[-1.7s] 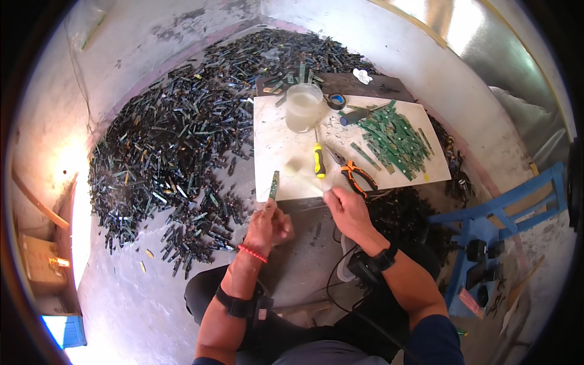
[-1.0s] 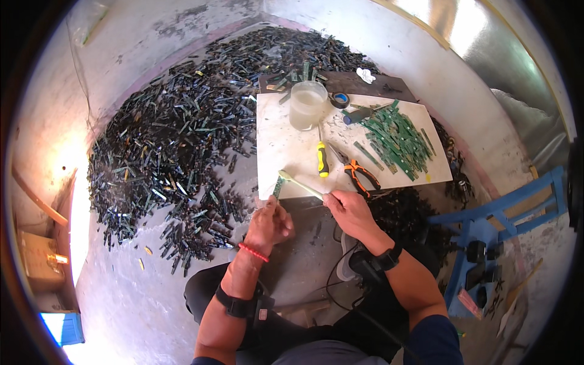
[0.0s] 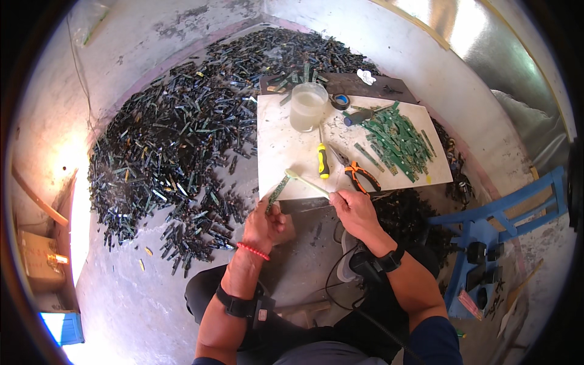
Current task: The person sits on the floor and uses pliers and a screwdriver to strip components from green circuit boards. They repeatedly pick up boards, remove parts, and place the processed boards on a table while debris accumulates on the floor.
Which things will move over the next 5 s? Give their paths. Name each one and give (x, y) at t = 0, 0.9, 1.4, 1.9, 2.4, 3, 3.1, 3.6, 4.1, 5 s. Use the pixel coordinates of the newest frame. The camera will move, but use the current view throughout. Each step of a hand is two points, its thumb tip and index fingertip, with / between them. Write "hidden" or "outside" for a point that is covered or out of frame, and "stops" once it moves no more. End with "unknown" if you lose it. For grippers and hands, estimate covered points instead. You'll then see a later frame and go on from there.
pale green toothbrush: (309, 184) (320, 185) (317, 185) (325, 181) (316, 200) (329, 164) (341, 148) (338, 100) (322, 103) (322, 103)
green circuit board strip: (278, 190) (292, 193) (291, 192) (291, 193) (292, 192) (293, 192) (296, 193) (295, 189) (293, 187) hidden
left hand: (265, 198)/(273, 208) (279, 201)/(285, 216) (279, 201)/(285, 218) (284, 208)/(286, 215) (284, 208)/(284, 218) (284, 207)/(287, 218) (287, 208)/(292, 221) (286, 204)/(292, 216) (284, 203)/(291, 214) (333, 215)/(330, 230)
right hand: (334, 196)/(339, 202) (345, 196)/(346, 207) (343, 196)/(345, 206) (350, 194)/(356, 204) (345, 199)/(355, 210) (358, 179)/(354, 193) (371, 168)/(360, 169) (358, 96)/(353, 105) (342, 163)/(339, 168) (439, 164)/(435, 166)

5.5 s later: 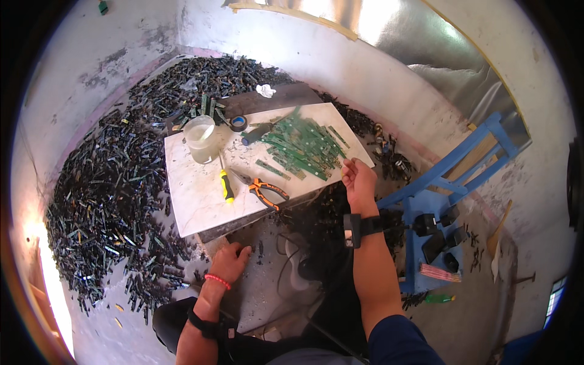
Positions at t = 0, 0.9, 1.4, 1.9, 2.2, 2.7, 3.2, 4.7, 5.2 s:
black plastic-cased circuit stick: hidden hidden hidden hidden hidden hidden (176, 303) hidden (259, 318)
left hand: (249, 249)/(242, 255) (163, 290)/(174, 297) (203, 345)/(205, 346) (177, 308)/(185, 313) (183, 308)/(188, 316) (181, 304)/(189, 312) (174, 302)/(183, 305) (145, 291)/(140, 286) (267, 343)/(275, 344)
right hand: (357, 161)/(351, 159) (375, 222)/(371, 219) (384, 226)/(386, 219) (401, 233)/(407, 227) (383, 232)/(393, 227) (373, 234)/(384, 228) (372, 232)/(385, 229) (310, 251)/(307, 245) (256, 292)/(238, 288)

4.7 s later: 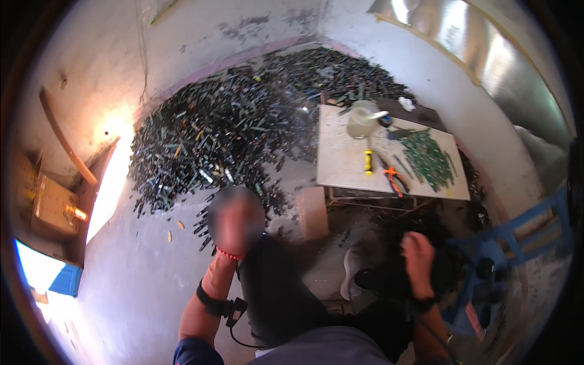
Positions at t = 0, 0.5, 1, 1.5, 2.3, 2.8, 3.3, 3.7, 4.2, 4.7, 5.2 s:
orange and black pliers: (391, 174) (391, 174) (391, 174) (391, 174) (391, 174) (391, 174) (390, 175) (386, 213) (366, 238) stops
black plastic-cased circuit stick: hidden (364, 268) (375, 243) (374, 216) (361, 206) (362, 208) (352, 203) (332, 208) (342, 215) (346, 216) (348, 217)
left hand: (251, 214)/(249, 208) (351, 296)/(351, 303) (358, 257)/(359, 266) (372, 203)/(383, 215) (358, 193)/(364, 215) (357, 195)/(365, 217) (349, 188)/(354, 211) (328, 193)/(335, 215) (340, 199)/(343, 221) (347, 203)/(343, 224) (349, 207)/(342, 226)
right hand: (407, 241)/(406, 236) (382, 240)/(366, 234) (389, 236)/(378, 225) (387, 201)/(378, 193) (373, 198)/(363, 197) (399, 184)/(408, 174) (392, 183)/(397, 187) (387, 233)/(377, 226) (368, 257)/(363, 255) (367, 255)/(367, 258) (372, 255)/(364, 254)

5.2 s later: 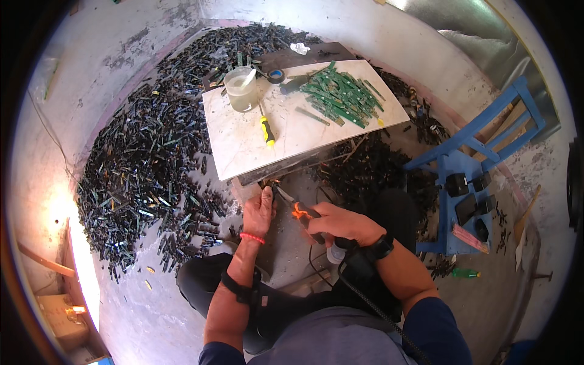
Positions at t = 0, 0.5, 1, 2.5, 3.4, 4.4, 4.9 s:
orange and black pliers: (299, 212) (302, 210) (300, 207) (286, 211) (285, 214) (286, 210) (291, 210)
left hand: (268, 187)/(273, 208) (270, 188)/(273, 208) (267, 187)/(270, 206) (257, 184)/(270, 204) stops
right hand: (310, 230)/(304, 231) (314, 226)/(311, 230) (307, 222)/(309, 227) (288, 223)/(286, 231) (289, 220)/(283, 235) (290, 217)/(283, 228) (296, 215)/(287, 227)

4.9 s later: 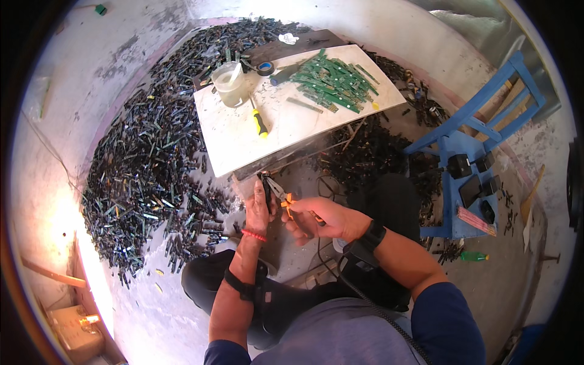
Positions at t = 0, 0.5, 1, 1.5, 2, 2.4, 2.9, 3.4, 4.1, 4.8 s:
orange and black pliers: (288, 202) (297, 198) (281, 207) (284, 194) (301, 166) (283, 196) (288, 186) (289, 180) (282, 180) (281, 248)
black plastic-cased circuit stick: (266, 191) (266, 189) (255, 190) (253, 179) (266, 164) (251, 176) (256, 170) (259, 171) (252, 165) (252, 219)
left hand: (255, 182)/(272, 202) (261, 185)/(269, 201) (242, 180)/(264, 204) (238, 177)/(261, 200) (254, 159)/(270, 184) (237, 173)/(262, 195) (243, 165)/(264, 191) (247, 166)/(266, 188) (243, 165)/(256, 193) (239, 223)/(262, 244)
right hand: (293, 206)/(286, 219) (302, 218)/(304, 208) (292, 228)/(284, 223) (298, 214)/(289, 213) (312, 180)/(311, 169) (296, 212)/(282, 210) (304, 205)/(289, 207) (298, 194)/(298, 181) (293, 198)/(289, 188) (296, 267)/(279, 264)

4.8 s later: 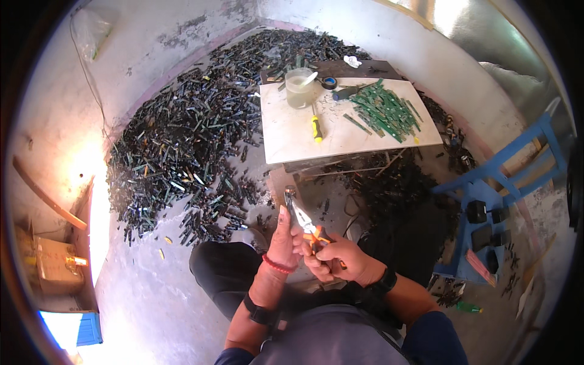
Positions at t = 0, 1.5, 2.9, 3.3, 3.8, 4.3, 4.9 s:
orange and black pliers: (315, 235) (344, 275) (352, 295) (362, 255) (359, 251) (348, 275) (348, 263)
black plastic-cased circuit stick: (291, 207) (322, 248) (329, 261) (328, 248) (327, 247) (321, 254) (321, 250)
left hand: (279, 207)/(293, 232) (316, 251)/(320, 274) (316, 258)/(318, 284) (319, 250)/(319, 275) (316, 250)/(316, 274) (313, 260)/(311, 285) (311, 254)/(309, 282)
right hand: (323, 256)/(308, 250) (352, 289)/(347, 280) (357, 314)/(347, 312) (373, 269)/(369, 261) (364, 265)/(364, 254) (354, 293)/(350, 285) (352, 277)/(354, 264)

